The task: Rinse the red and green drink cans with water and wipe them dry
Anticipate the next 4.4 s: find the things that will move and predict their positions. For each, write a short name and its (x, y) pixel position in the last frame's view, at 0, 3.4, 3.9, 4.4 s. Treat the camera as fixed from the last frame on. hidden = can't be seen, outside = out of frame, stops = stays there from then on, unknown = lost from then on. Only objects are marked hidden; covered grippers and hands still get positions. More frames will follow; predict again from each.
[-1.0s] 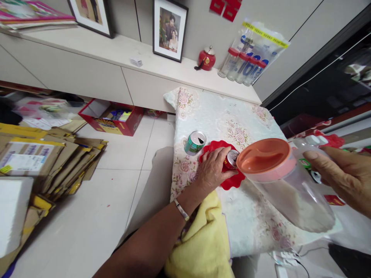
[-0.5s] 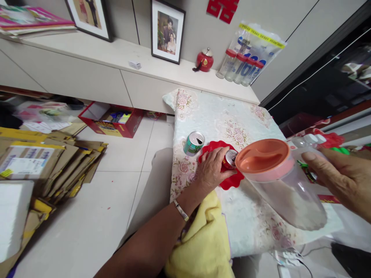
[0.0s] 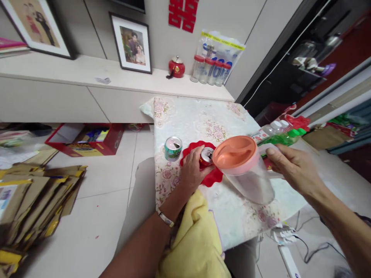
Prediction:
clear plastic pitcher with orange lid: (245, 169) hidden (254, 165) (255, 165)

